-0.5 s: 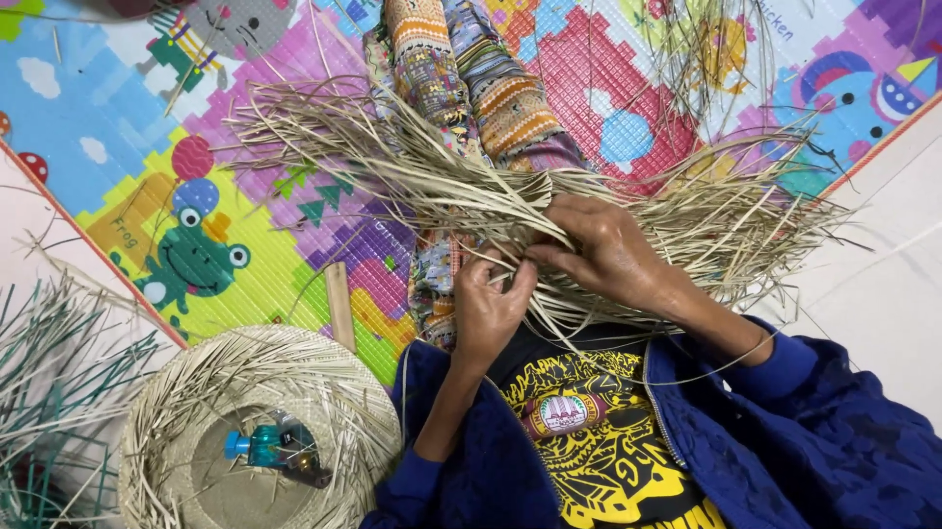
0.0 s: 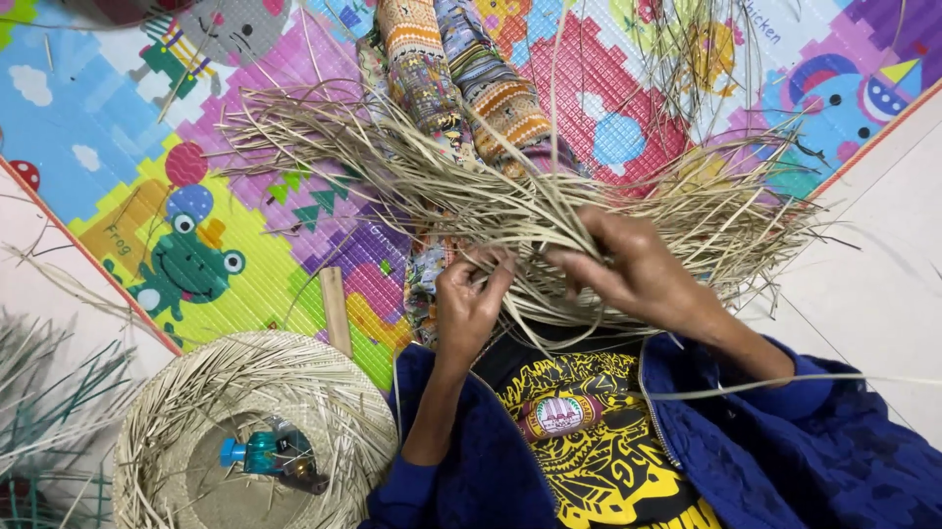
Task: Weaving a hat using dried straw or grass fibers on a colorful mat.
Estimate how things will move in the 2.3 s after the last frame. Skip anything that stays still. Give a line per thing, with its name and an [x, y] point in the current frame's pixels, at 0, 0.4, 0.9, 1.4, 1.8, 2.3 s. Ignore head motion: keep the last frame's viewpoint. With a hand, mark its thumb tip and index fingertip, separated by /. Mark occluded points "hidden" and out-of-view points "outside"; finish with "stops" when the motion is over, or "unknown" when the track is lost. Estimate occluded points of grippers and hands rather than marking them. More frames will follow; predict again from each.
left hand: [511, 262]/[514, 260] [516, 272]/[516, 276] [521, 257]/[519, 261] [505, 225]/[491, 225] [506, 226]/[498, 226] [533, 235]/[520, 224]
right hand: [556, 266]/[559, 255] [536, 291]/[545, 285] [580, 275]/[582, 252] [498, 312]/[506, 234] [519, 303]/[540, 229] [519, 281]/[542, 219]

